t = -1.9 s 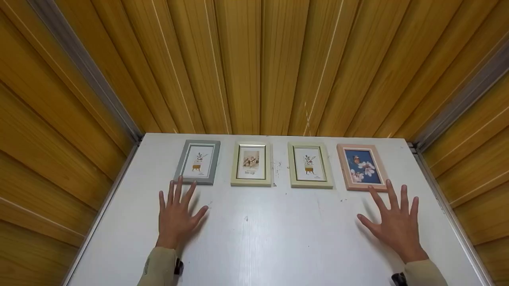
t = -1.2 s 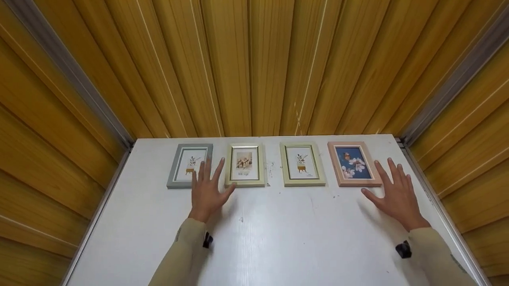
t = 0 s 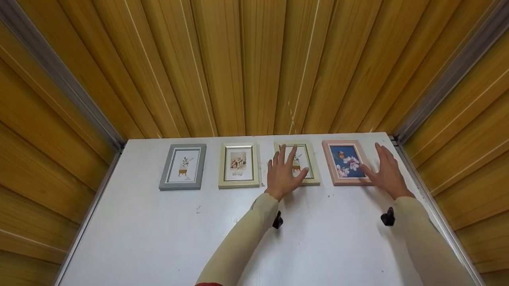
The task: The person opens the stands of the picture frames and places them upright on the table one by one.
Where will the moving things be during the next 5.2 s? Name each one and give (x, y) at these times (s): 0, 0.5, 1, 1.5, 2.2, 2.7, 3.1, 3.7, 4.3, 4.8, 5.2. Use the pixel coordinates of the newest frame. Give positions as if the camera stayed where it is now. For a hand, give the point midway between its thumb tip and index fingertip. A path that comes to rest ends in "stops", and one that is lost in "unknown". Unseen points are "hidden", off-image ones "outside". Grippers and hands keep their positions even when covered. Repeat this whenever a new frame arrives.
left hand: (306, 160) (326, 156) (338, 162) (340, 170) (340, 173) (340, 174) (341, 176) (342, 180) stops
right hand: (372, 157) (372, 156) (373, 159) (374, 163) (371, 170) (371, 171) (372, 173) (375, 177) stops

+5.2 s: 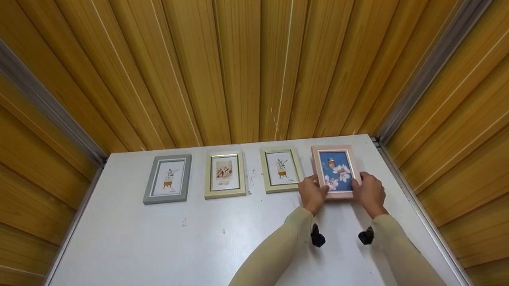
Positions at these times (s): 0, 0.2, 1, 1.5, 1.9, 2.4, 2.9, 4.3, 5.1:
pink picture frame with blue floral print: (336, 172) (335, 172) (337, 168) (335, 165) (333, 163) (335, 160) (338, 159) (347, 156) (355, 164)
left hand: (329, 183) (326, 184) (328, 178) (334, 171) (332, 169) (338, 172) (342, 174) (358, 179) (343, 177)
right hand: (362, 179) (360, 180) (360, 178) (350, 181) (356, 157) (340, 141) (338, 147) (360, 139) (368, 145)

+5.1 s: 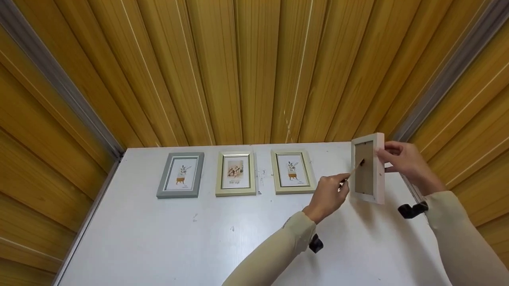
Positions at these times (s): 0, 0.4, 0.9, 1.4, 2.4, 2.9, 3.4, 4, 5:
left hand: (354, 181) (354, 183) (370, 173) (378, 180) (367, 183) (367, 185) (356, 185) (348, 184) (348, 188)
right hand: (381, 151) (381, 153) (378, 150) (375, 150) (396, 151) (388, 174) (390, 175) (388, 174) (385, 178)

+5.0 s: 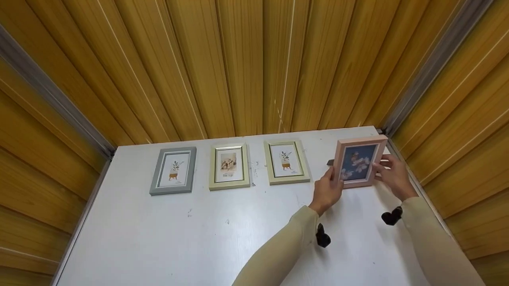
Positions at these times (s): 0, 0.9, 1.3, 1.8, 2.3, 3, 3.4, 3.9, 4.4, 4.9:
left hand: (342, 175) (340, 176) (340, 176) (337, 176) (329, 170) (306, 165) (292, 162) (280, 160) (275, 158) (274, 160)
right hand: (378, 163) (377, 163) (377, 163) (380, 160) (390, 146) (384, 130) (361, 120) (320, 120) (303, 129) (304, 141)

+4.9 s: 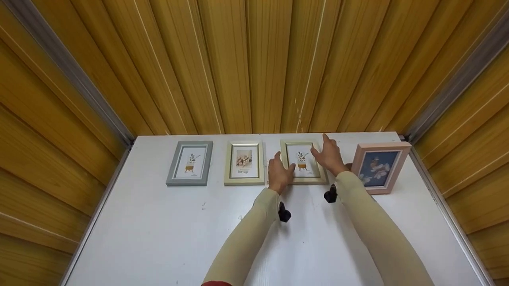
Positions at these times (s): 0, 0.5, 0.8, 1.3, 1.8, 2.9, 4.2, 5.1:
pale green picture frame with vase print: (303, 161) (302, 161) (302, 161) (302, 161) (302, 162) (303, 173) (304, 157) (303, 154)
left hand: (290, 160) (290, 165) (291, 168) (291, 172) (291, 173) (290, 185) (291, 167) (293, 161)
right hand: (323, 143) (323, 156) (321, 164) (322, 167) (322, 169) (322, 178) (326, 162) (320, 162)

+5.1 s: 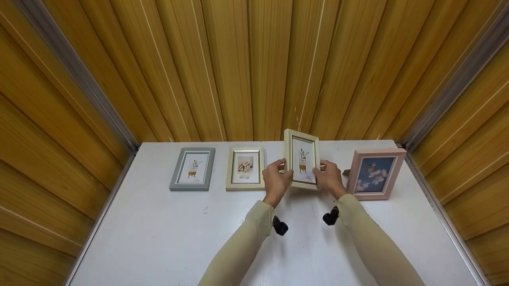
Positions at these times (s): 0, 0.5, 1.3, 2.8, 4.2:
pale green picture frame with vase print: (302, 160) (304, 159) (309, 156) (309, 154) (314, 166)
left hand: (292, 167) (299, 166) (307, 164) (312, 168) (294, 179)
right hand: (319, 168) (315, 172) (317, 138) (314, 138) (323, 151)

